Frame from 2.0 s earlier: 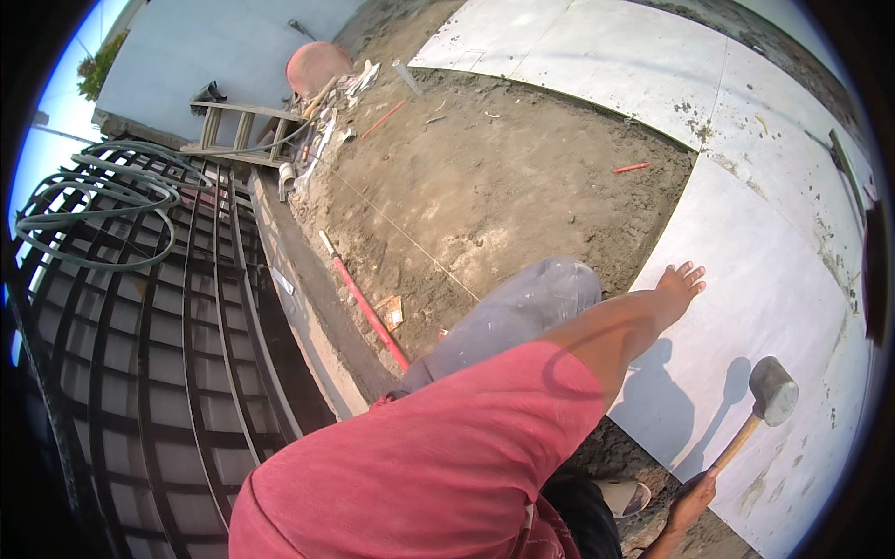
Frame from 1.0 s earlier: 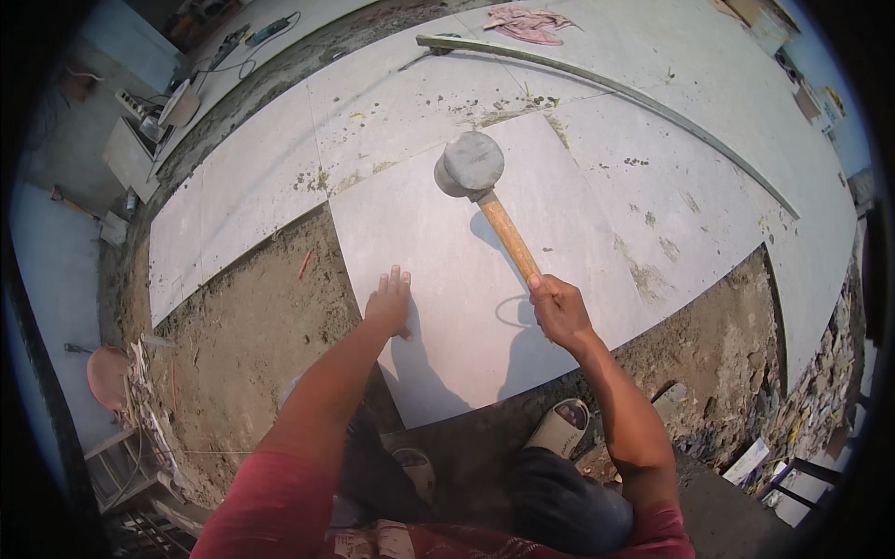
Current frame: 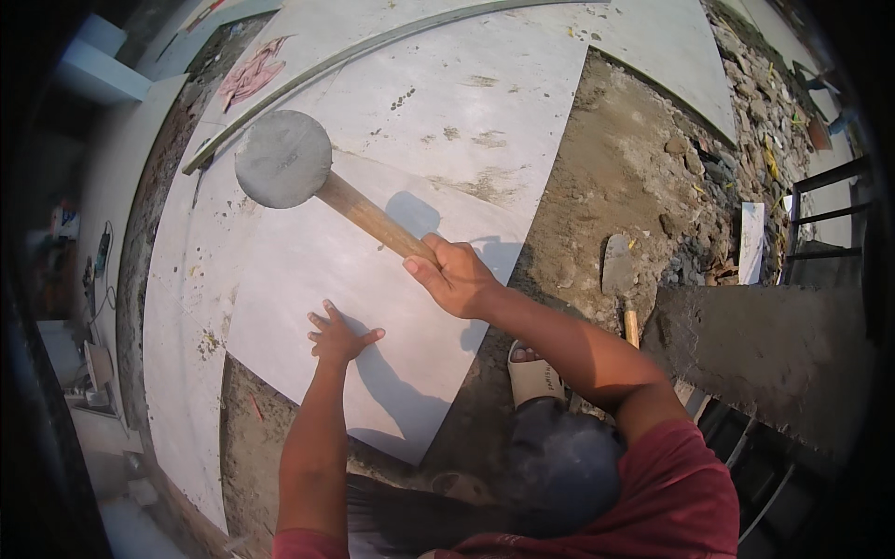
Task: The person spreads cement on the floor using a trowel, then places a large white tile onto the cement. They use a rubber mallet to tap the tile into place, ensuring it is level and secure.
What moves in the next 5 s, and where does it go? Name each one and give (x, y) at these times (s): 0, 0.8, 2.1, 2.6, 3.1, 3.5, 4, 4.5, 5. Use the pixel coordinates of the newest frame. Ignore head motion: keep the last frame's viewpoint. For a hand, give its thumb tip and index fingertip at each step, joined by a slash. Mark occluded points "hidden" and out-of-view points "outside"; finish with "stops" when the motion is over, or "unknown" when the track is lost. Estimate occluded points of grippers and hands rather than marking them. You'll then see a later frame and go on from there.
rubber mallet with grey head and wooden handle: (327, 186) (233, 159) (204, 228) (272, 155) (309, 172) (288, 159) (285, 214) (250, 226) (197, 259)
left hand: (380, 335)/(321, 304) (371, 319)/(315, 285) (372, 337)/(315, 310) (373, 336)/(315, 308) (370, 333)/(312, 305) (374, 306)/(320, 268) unknown
right hand: (410, 264)/(433, 271) (307, 210)/(332, 220) (274, 261)/(305, 269) (311, 228)/(340, 236) (345, 217)/(367, 223) (325, 216)/(343, 216) (326, 229)/(356, 234) (305, 244)/(335, 244) (265, 278)/(292, 277)

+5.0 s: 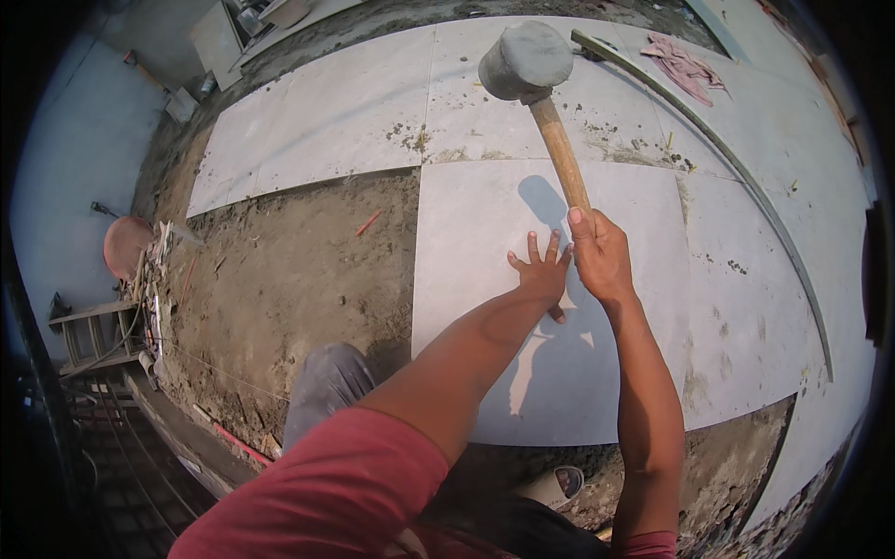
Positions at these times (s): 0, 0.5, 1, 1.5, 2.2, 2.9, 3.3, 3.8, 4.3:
rubber mallet with grey head and wooden handle: (543, 109) (664, 180) (686, 266) (642, 335) (626, 416) (590, 368) (626, 468) (618, 498) (568, 475)
left hand: (556, 326)/(568, 248) (560, 325)/(569, 245) (560, 323)/(570, 245) (560, 321)/(568, 241) (530, 312)/(553, 240) (486, 305)/(511, 235) (488, 302)/(510, 230) (466, 317)/(500, 254) (458, 334)/(472, 269)
right hand: (570, 219)/(572, 241) (634, 261)/(624, 282) (663, 321)/(654, 336) (635, 394)/(628, 408) (590, 488)/(585, 492) (566, 441)/(566, 449) (574, 502)/(558, 502) (555, 527)/(538, 512) (490, 494)/(493, 486)

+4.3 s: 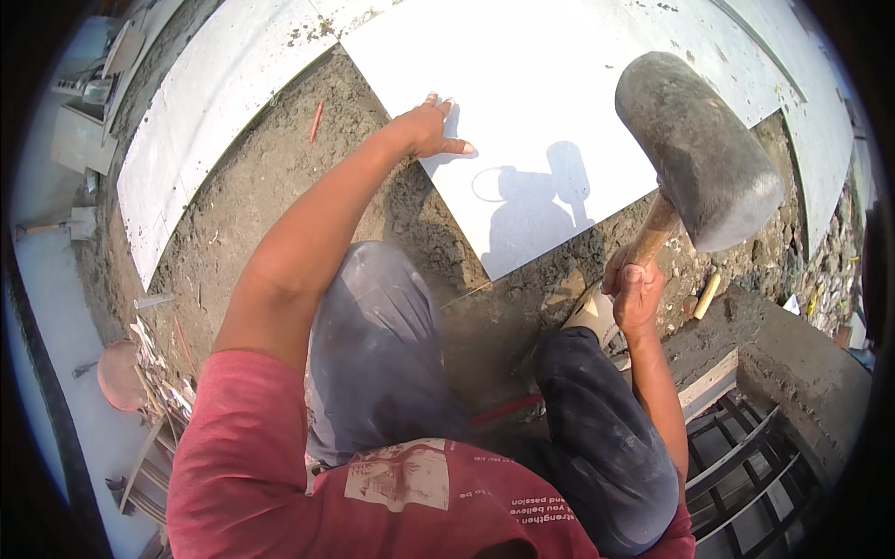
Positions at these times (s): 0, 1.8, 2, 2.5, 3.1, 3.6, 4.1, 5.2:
rubber mallet with grey head and wooden handle: (674, 200) (668, 136) (724, 154) (706, 188) (601, 86) (566, 48) (567, 40) (536, 139)
left hand: (474, 154)/(445, 99) (351, 266)/(326, 236) (347, 263)/(323, 235) (353, 258)/(329, 229) (358, 261)/(329, 232) (359, 264)/(329, 235) (358, 260)/(331, 233) (360, 246)/(332, 224)
right hand: (625, 266)/(614, 270) (655, 230)/(644, 255) (681, 231)/(659, 247) (674, 229)/(658, 247) (624, 188)/(618, 216) (593, 164)/(589, 196) (576, 152)/(570, 184) (576, 211)/(582, 233)

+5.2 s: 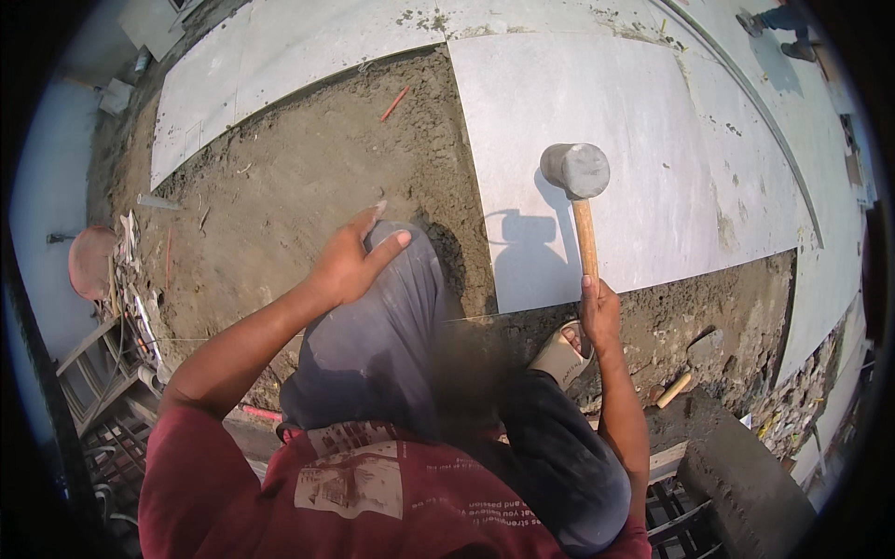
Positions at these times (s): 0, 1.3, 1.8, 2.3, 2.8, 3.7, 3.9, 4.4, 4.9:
rubber mallet with grey head and wooden handle: (580, 203) (718, 182) (717, 89) (617, 84) (685, 71) (649, 30) (615, 88) (811, 101) (771, 133)
left hand: (405, 237)/(378, 206) (571, 215)/(575, 141) (573, 217)/(577, 145) (568, 213)/(546, 142) (573, 214)/(553, 142) unknown
right hand: (593, 276)/(589, 296) (693, 246)/(673, 261) (701, 170)/(684, 186) (640, 155)/(638, 179) (679, 156)/(670, 179) (649, 122)/(641, 147) (609, 140)/(612, 154) (747, 146)/(725, 149) (720, 163)/(703, 177)

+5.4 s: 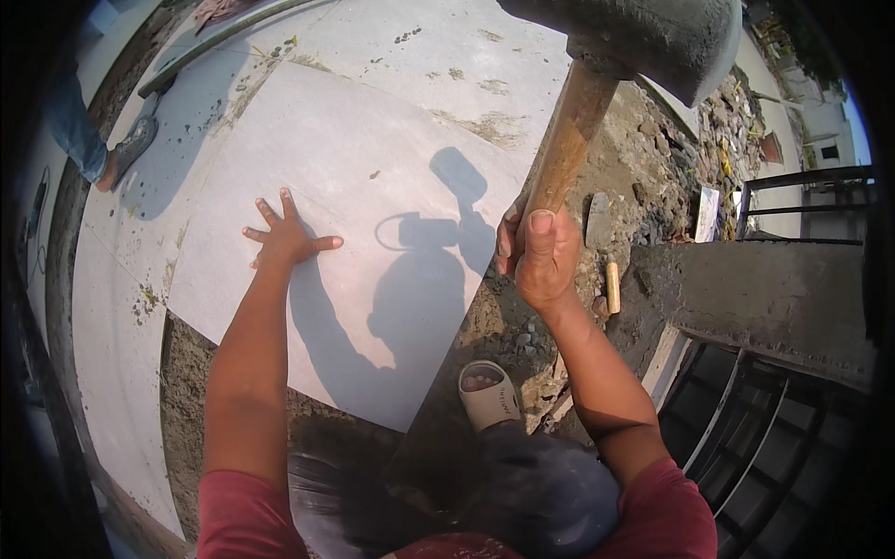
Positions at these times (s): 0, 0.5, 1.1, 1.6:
rubber mallet with grey head and wooden handle: (593, 80) (486, 193) (459, 265) (466, 328)
left hand: (336, 246)/(285, 193) (332, 243)/(276, 195) (346, 255)/(290, 200) (348, 304)/(296, 239)
right hand: (532, 208)/(507, 222) (487, 271)/(493, 279) (497, 311)/(509, 314) (498, 358)/(507, 353)

